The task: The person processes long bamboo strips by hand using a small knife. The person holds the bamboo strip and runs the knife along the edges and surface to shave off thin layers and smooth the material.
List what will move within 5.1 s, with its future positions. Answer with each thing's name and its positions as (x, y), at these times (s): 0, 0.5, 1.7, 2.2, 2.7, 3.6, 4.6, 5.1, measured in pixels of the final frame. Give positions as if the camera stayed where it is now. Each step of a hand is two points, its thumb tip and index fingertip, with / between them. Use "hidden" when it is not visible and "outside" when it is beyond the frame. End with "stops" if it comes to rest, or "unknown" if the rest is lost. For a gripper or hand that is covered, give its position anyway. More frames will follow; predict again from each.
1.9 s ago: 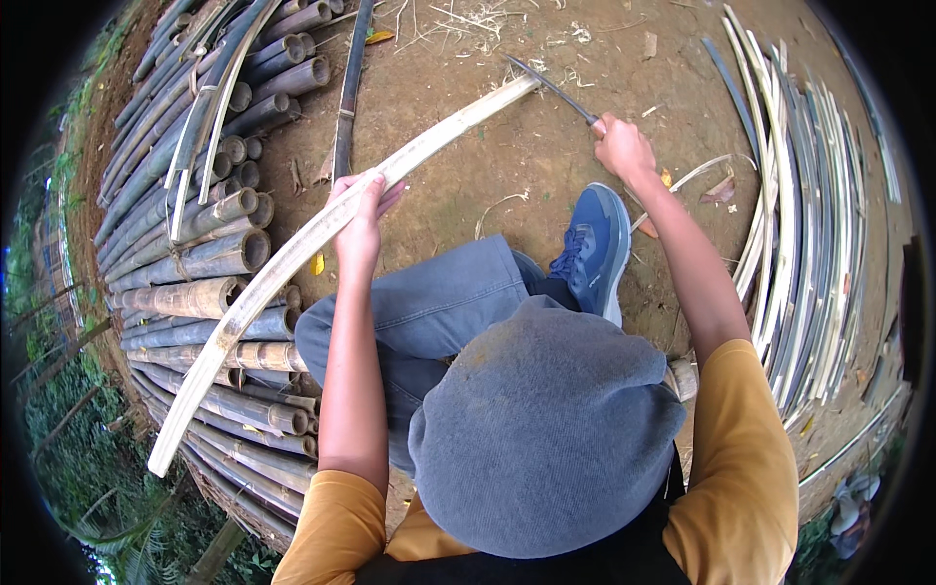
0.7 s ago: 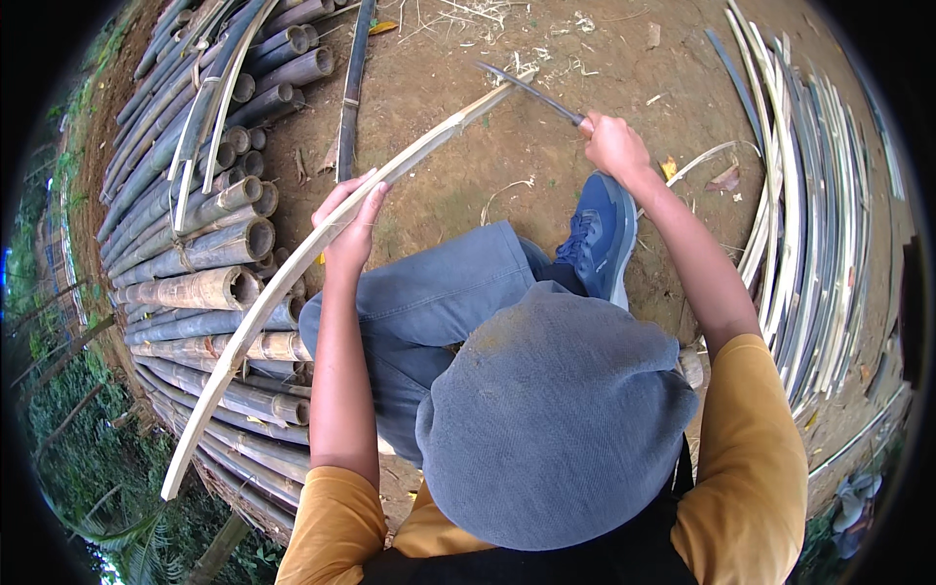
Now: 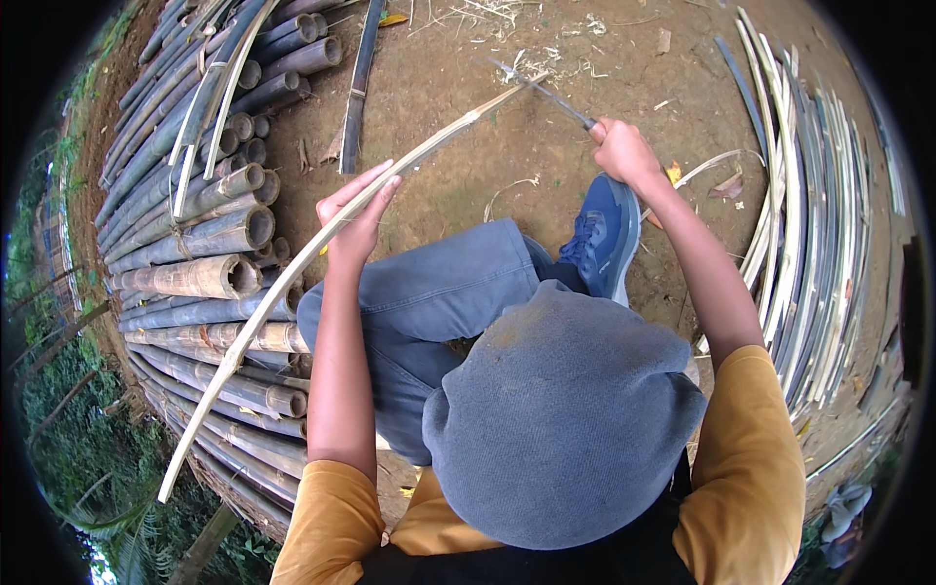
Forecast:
long pale bamboo strip: (316, 243) (323, 281) (319, 261) (319, 256) (316, 264) (317, 267) (331, 281) (335, 293)
small knife: (551, 98) (573, 91) (574, 94) (572, 92) (539, 110) (535, 103) (500, 127) (531, 102)
left hand: (396, 182)/(389, 164) (415, 189)/(414, 168) (405, 184)/(397, 166) (400, 181)/(393, 165) (405, 184)/(399, 166) (409, 182)/(402, 164) (416, 194)/(409, 174) (423, 193)/(417, 173)
right hand: (600, 133)/(601, 134) (614, 125)/(618, 127) (612, 133)/(616, 133) (612, 132)/(615, 130) (600, 156)/(604, 149) (594, 146)/(599, 143) (570, 163)/(575, 156) (581, 138)/(585, 136)

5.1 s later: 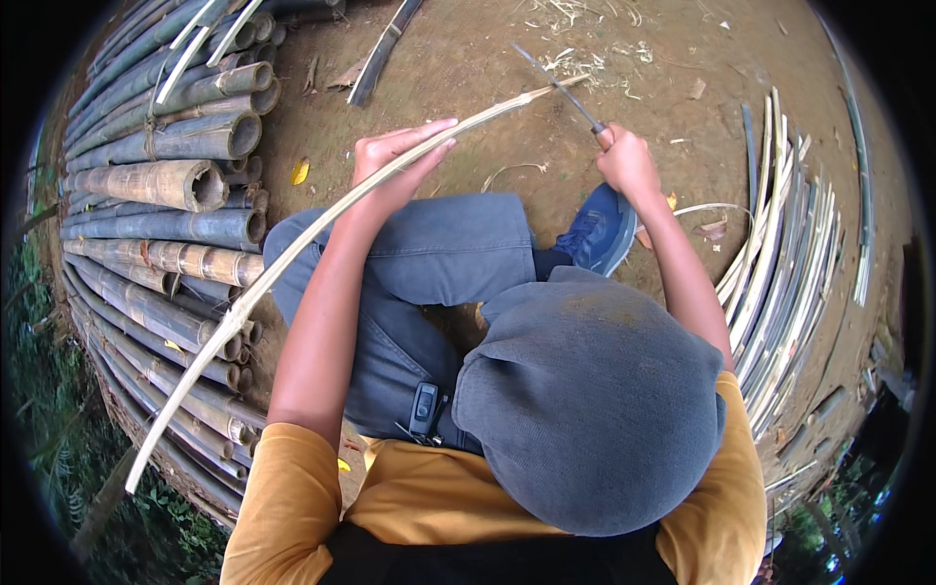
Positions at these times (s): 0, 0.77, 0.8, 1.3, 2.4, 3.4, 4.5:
long pale bamboo strip: (322, 222) (335, 229) (335, 230) (329, 214) (325, 201) (318, 138) (310, 121)
small knife: (567, 95) (586, 102) (582, 100) (567, 90) (603, 92) (556, 87) (527, 84)
left hand: (451, 141)/(453, 119) (452, 150)/(457, 125) (451, 148)/(457, 124) (447, 146)/(450, 122) (443, 137)/(442, 115) (416, 92)/(416, 89) (416, 80)/(416, 78)
right hand: (604, 143)/(605, 142) (611, 144)/(614, 142) (608, 145)/(610, 143) (601, 142)/(604, 139) (629, 135)/(632, 136) (579, 133)/(586, 136) (569, 139)/(573, 140)

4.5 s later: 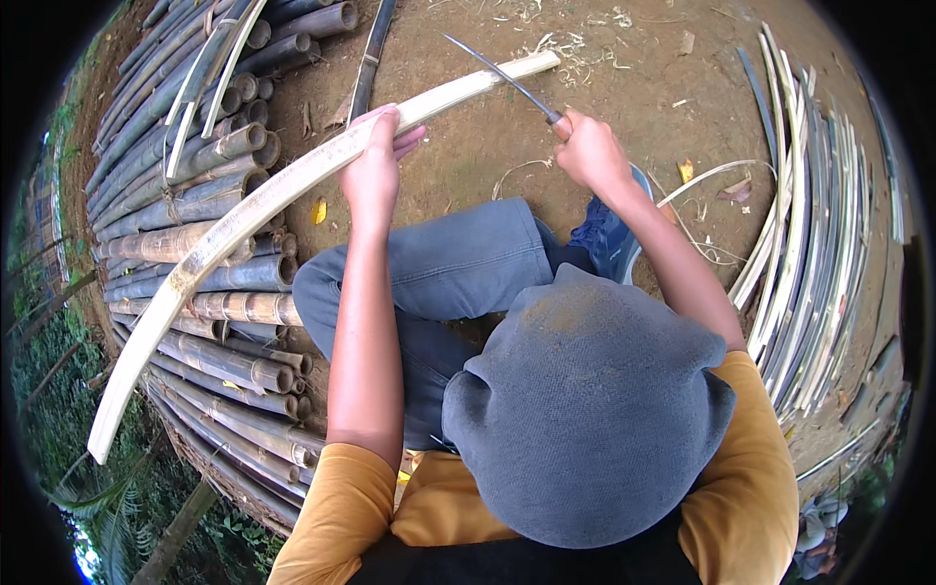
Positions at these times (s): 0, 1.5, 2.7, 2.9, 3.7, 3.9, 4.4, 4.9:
long pale bamboo strip: (304, 173) (301, 161) (313, 213) (313, 206) (298, 163) (300, 171) (304, 178) (308, 180)
small knife: (512, 82) (557, 74) (601, 68) (561, 82) (533, 94) (529, 99) (520, 89) (491, 87)
left hand: (390, 112)/(394, 107) (390, 103)/(393, 100) (425, 137)/(421, 119) (421, 131)/(419, 115) (380, 107)/(388, 103) (380, 112)/(388, 108) (386, 116)/(395, 110) (381, 122)/(390, 116)
right hand: (567, 128)/(573, 128) (589, 107)/(594, 112) (634, 104)/(642, 111) (612, 119)/(617, 124) (574, 153)/(588, 158) (571, 153)/(584, 155) (565, 134)/(571, 139) (534, 145)/(541, 147)

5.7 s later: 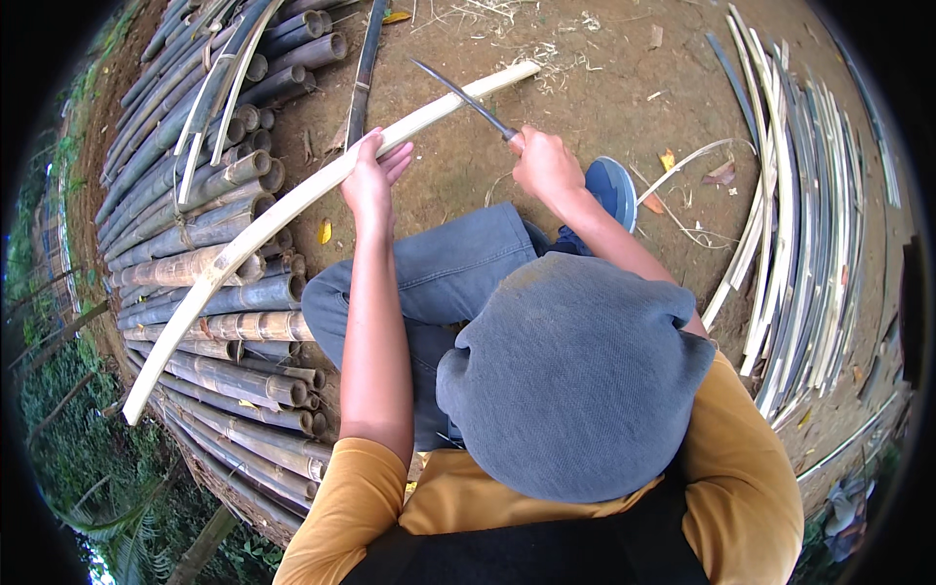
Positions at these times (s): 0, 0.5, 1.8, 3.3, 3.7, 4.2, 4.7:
long pale bamboo strip: (307, 192) (304, 187) (302, 179) stops
small knife: (472, 104) (465, 103) (467, 100) (485, 100) (483, 101) (496, 99) (484, 99)
right hand: (521, 141)/(528, 144) (515, 143)/(524, 146) (520, 150)/(528, 151) (531, 147)/(538, 152) (532, 144)/(540, 145) (541, 142)/(548, 143) (533, 135)/(542, 137)

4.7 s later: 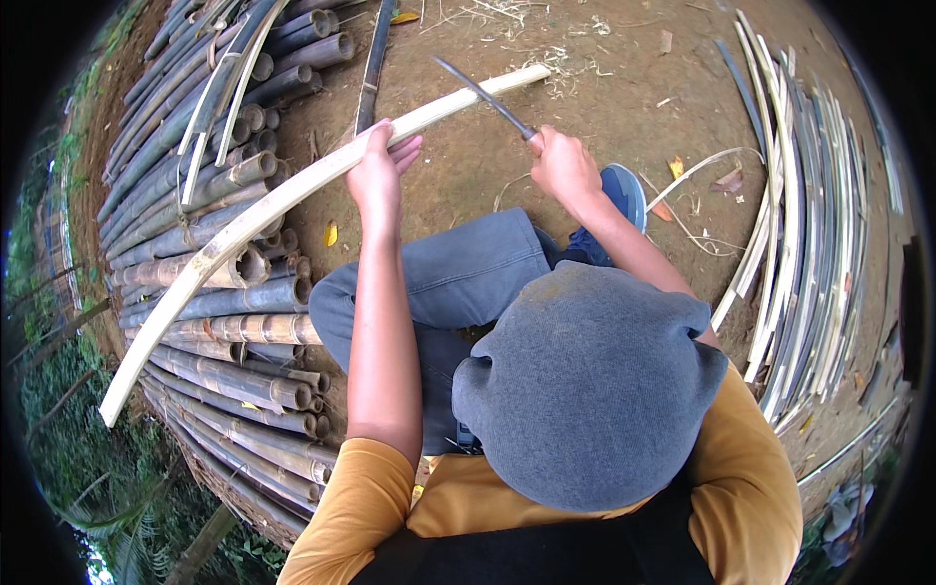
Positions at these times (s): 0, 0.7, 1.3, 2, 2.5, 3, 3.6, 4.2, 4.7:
long pale bamboo strip: (307, 181) (308, 174) (318, 185) (311, 175) (314, 175) (315, 178) (312, 175) (305, 182) (324, 191)
small knife: (494, 104) (528, 93) (512, 91) (512, 89) (511, 97) (506, 100) (523, 96) (498, 110) (510, 103)
left hand: (386, 124)/(392, 120) (390, 117)/(397, 113) (391, 128)/(397, 123) (389, 121)/(394, 117) (390, 120)/(396, 116) (389, 122)/(395, 119) (383, 123)/(390, 121) (362, 139)/(369, 134) (357, 160)/(366, 155)

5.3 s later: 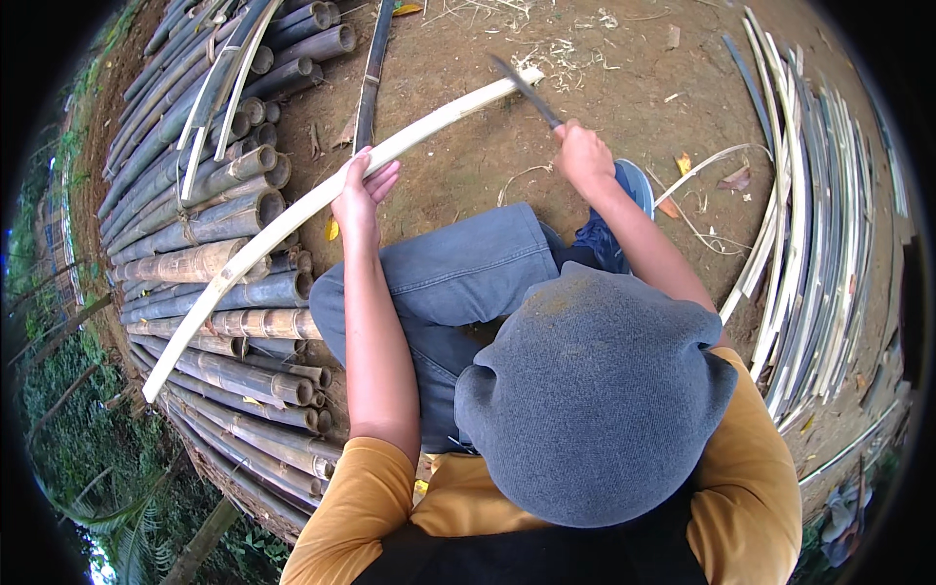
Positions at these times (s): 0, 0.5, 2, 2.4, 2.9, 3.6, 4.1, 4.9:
long pale bamboo strip: (322, 195) (321, 196) (252, 114) (251, 123) (250, 130) (255, 136) (254, 135) (249, 128)
small knife: (532, 95) (517, 102) (523, 88) (509, 86) (519, 86) (508, 96) (541, 100) (522, 104)
left hand: (360, 157)/(371, 150) (358, 158)/(368, 152) (379, 69)/(384, 77) (379, 77)/(383, 85) (394, 77)/(390, 84) (396, 78)/(394, 84) (399, 78)/(400, 84) (392, 73)/(391, 80)
right hand: (557, 138)/(565, 140) (550, 141)/(558, 142) (557, 146)/(563, 147) (550, 147)/(556, 145) (548, 154)/(568, 156) (546, 144)/(551, 151) (561, 146)/(565, 152) (554, 165)/(558, 170)

